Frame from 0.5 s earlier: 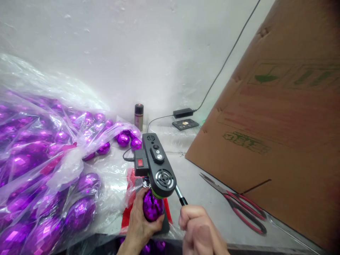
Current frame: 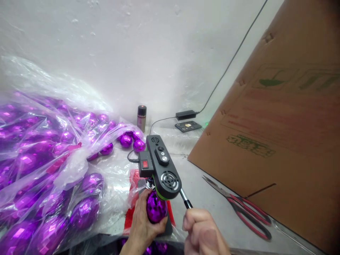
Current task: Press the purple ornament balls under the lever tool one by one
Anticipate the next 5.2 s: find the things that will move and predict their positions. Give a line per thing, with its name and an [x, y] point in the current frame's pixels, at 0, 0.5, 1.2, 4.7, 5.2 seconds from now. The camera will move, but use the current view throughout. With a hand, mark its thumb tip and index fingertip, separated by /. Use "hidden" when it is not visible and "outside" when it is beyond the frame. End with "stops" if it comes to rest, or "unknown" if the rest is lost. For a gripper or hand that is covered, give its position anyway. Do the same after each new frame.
purple faceted ornament ball: [157, 208] [157, 207] [157, 207] [132, 213] [146, 204]
left hand: [159, 215]/[149, 190] [158, 214]/[149, 190] [161, 214]/[149, 189] [126, 212]/[133, 205] [151, 209]/[137, 189]

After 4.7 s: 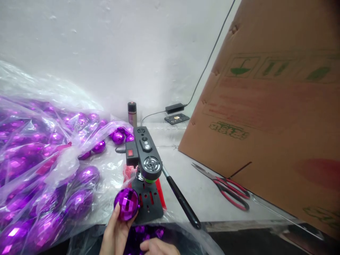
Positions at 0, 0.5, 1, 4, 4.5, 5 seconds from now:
purple faceted ornament ball: [126, 203] [141, 194] [147, 196] hidden hidden hidden
purple faceted ornament ball: [99, 146] [99, 146] [99, 146] [99, 146] [100, 144] [117, 178]
black-handled metal press lever: [182, 200] [182, 200] [182, 200] hidden hidden [188, 187]
left hand: [121, 202]/[128, 197] [145, 198]/[132, 182] [152, 202]/[141, 182] [127, 175]/[123, 170] [109, 141]/[103, 139] [113, 171]/[116, 169]

